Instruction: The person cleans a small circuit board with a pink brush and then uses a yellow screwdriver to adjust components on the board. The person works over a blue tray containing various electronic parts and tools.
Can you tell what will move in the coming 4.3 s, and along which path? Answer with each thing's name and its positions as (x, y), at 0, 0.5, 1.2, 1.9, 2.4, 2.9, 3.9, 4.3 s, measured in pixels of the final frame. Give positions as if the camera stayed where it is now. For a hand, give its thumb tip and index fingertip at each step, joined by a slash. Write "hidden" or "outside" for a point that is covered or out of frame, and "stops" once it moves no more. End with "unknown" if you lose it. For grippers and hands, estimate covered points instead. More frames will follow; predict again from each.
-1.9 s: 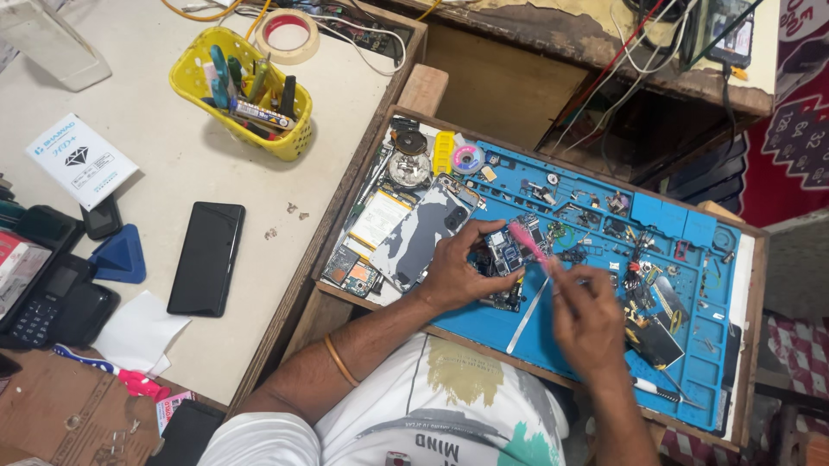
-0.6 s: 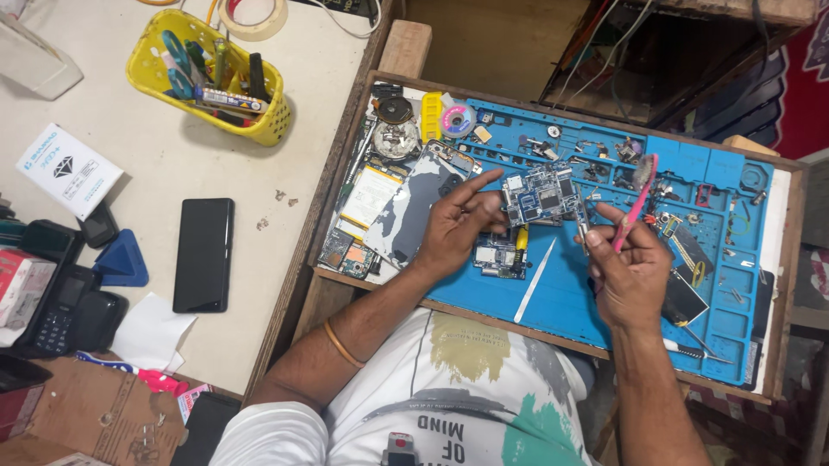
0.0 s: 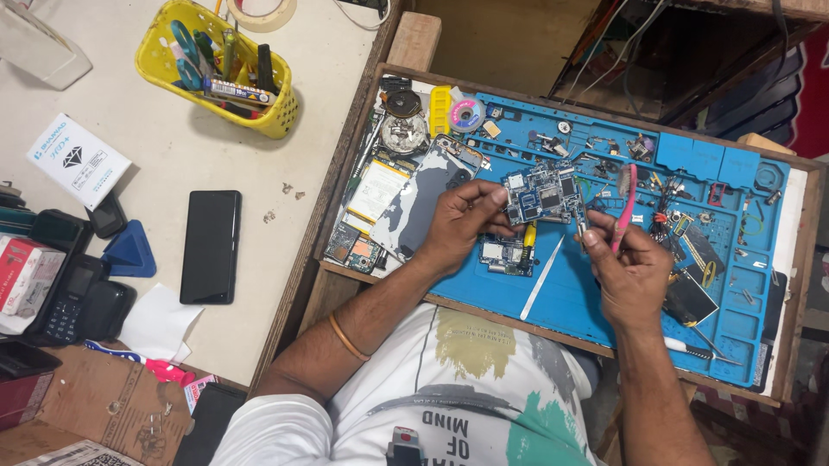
pink toothbrush: (624, 221) (623, 223) (608, 226) (599, 225) (599, 226) (595, 228) (607, 223) (608, 226)
left hand: (498, 196)/(511, 197) (499, 199)/(512, 193) (500, 198)/(511, 199) (503, 206)/(511, 203) (503, 208)/(513, 203) (519, 222)/(521, 205) (523, 230)/(509, 161) (519, 224)/(503, 161)

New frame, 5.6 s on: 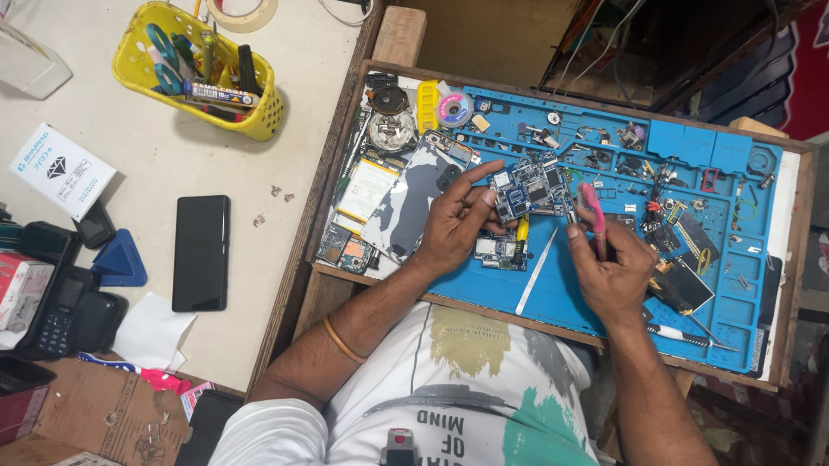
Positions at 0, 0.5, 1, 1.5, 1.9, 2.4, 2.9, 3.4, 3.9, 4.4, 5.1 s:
blue circuit board with metal cylinder: (530, 186) (521, 186) (521, 186) (522, 201) (509, 215) (504, 222) (502, 203) (500, 175) (521, 176) (546, 137) (539, 93)
pink toothbrush: (600, 224) (592, 228) (590, 226) (589, 207) (568, 222) (550, 232) (553, 250) (573, 211) (583, 201) (610, 165) (584, 142)
left hand: (492, 197)/(500, 163) (480, 188)/(493, 159) (480, 189)/(493, 161) (484, 193)/(497, 164) (484, 191)/(483, 160) (485, 191)/(486, 166) (469, 182)/(469, 156) (464, 176)/(464, 140) (490, 185)/(494, 149) (525, 117)/(559, 111) (515, 68)/(561, 62)
right hand: (572, 228)/(584, 208) (557, 239)/(569, 216) (561, 236)/(571, 214) (592, 220)/(589, 194) (577, 233)/(577, 209) (558, 247)/(554, 224) (571, 266)/(562, 243) (547, 241)/(559, 207) (556, 231)/(563, 206) (574, 193)/(574, 173) (557, 150)/(553, 144)

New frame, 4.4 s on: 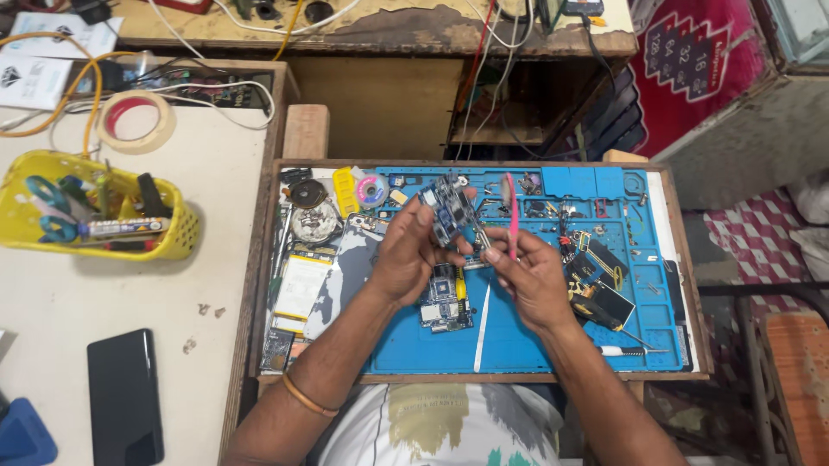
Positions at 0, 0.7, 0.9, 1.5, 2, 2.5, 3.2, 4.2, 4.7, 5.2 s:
blue circuit board with metal cylinder: (452, 212) (436, 175) (421, 176) (412, 180) (438, 201) (435, 223) (441, 241) (458, 252) (471, 248) (474, 248)
pink toothbrush: (514, 223) (488, 206) (484, 213) (480, 205) (495, 183) (478, 260) (478, 259) (500, 264) (512, 268) (515, 264)
left hand: (425, 207)/(456, 189) (406, 165)/(446, 148) (383, 162)/(448, 157) (360, 168)/(421, 136) (383, 182)/(445, 164) (395, 206)/(443, 191) (405, 223)/(450, 205) (170, 352)/(160, 159) unknown
right hand: (491, 255)/(487, 234) (466, 219)/(461, 212) (463, 231)/(461, 225) (482, 228)/(486, 206) (490, 220)/(497, 190) (492, 286)/(492, 255) (497, 290)/(496, 265) (496, 286)/(486, 291) (503, 291)/(496, 294) (516, 281)/(508, 286)

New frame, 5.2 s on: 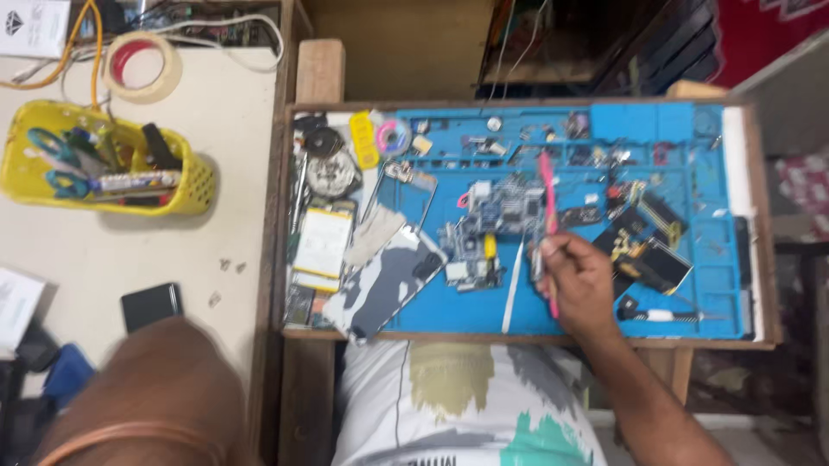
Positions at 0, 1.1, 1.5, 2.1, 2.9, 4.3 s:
blue circuit board with metal cylinder: (506, 208) (494, 226) (393, 194) (415, 214) (458, 234) (478, 241)
pink toothbrush: (551, 228) (542, 231) (515, 211) stops
yellow and black screwdriver: (490, 249) (490, 249) (490, 249) (518, 256) (566, 230) (530, 264)
left hand: outside/(107, 349) (487, 243)/(470, 205) (390, 198)/(387, 178) (376, 191)/(417, 177) (411, 204)/(477, 195) (481, 241)/(480, 211)
right hand: (551, 247)/(541, 251) (536, 257)/(526, 259) (501, 270)/(501, 246) (510, 265)/(515, 251) (563, 236)/(575, 226) (518, 273)/(518, 246)

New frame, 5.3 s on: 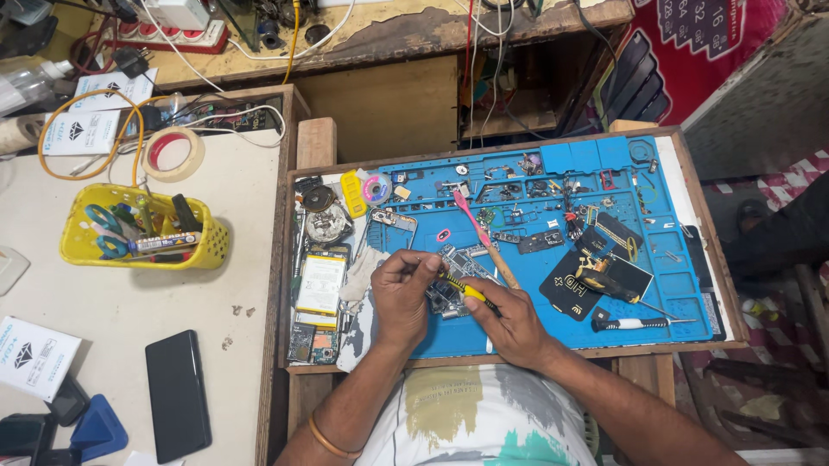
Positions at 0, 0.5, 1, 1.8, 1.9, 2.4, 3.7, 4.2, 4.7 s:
blue circuit board with metal cylinder: (460, 272) (460, 272) (460, 272) (460, 272) (452, 280) (427, 258) (479, 247) stops
yellow and black screwdriver: (471, 293) (466, 285) (470, 286) (503, 256) (518, 256) (513, 253) (524, 254) stops
grey and white phone back cover: (359, 333) (359, 333) (359, 333) (359, 333) (359, 333) (359, 333) (309, 270) (314, 297) (299, 299)
left hand: (434, 260)/(436, 261) (435, 263)/(439, 259) (415, 256)/(443, 250) (451, 279)/(436, 242) (457, 303)/(436, 252) (430, 286)/(420, 238) (333, 303)/(298, 236) (335, 314)/(316, 272) (364, 296)/(357, 286)
right hand: (467, 303)/(460, 282) (475, 296)/(456, 290) (488, 286)/(459, 296) (521, 267)/(514, 258) (528, 264)/(523, 256) (518, 275)/(515, 261) (507, 263)/(515, 249) stops

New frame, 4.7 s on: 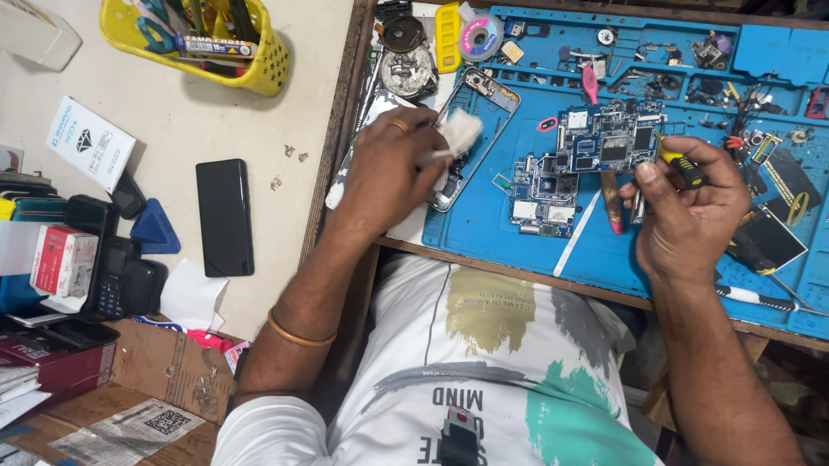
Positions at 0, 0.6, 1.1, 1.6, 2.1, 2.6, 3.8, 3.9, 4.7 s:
silver phone frame: (470, 137) (470, 137) (494, 128) (389, 150) (380, 165) (373, 171) stops
small white cloth: (456, 133) (471, 144) (471, 141) (463, 86) (463, 86) (462, 42) (372, 40) (372, 42) (356, 55)
left hand: (446, 160)/(441, 146) (481, 182)/(456, 145) (481, 175)/(458, 143) (390, 174)/(366, 148) (413, 186)/(386, 138) (453, 67)/(446, 47) (365, 66)/(367, 56) (364, 71)/(368, 62) (342, 49)/(341, 49)

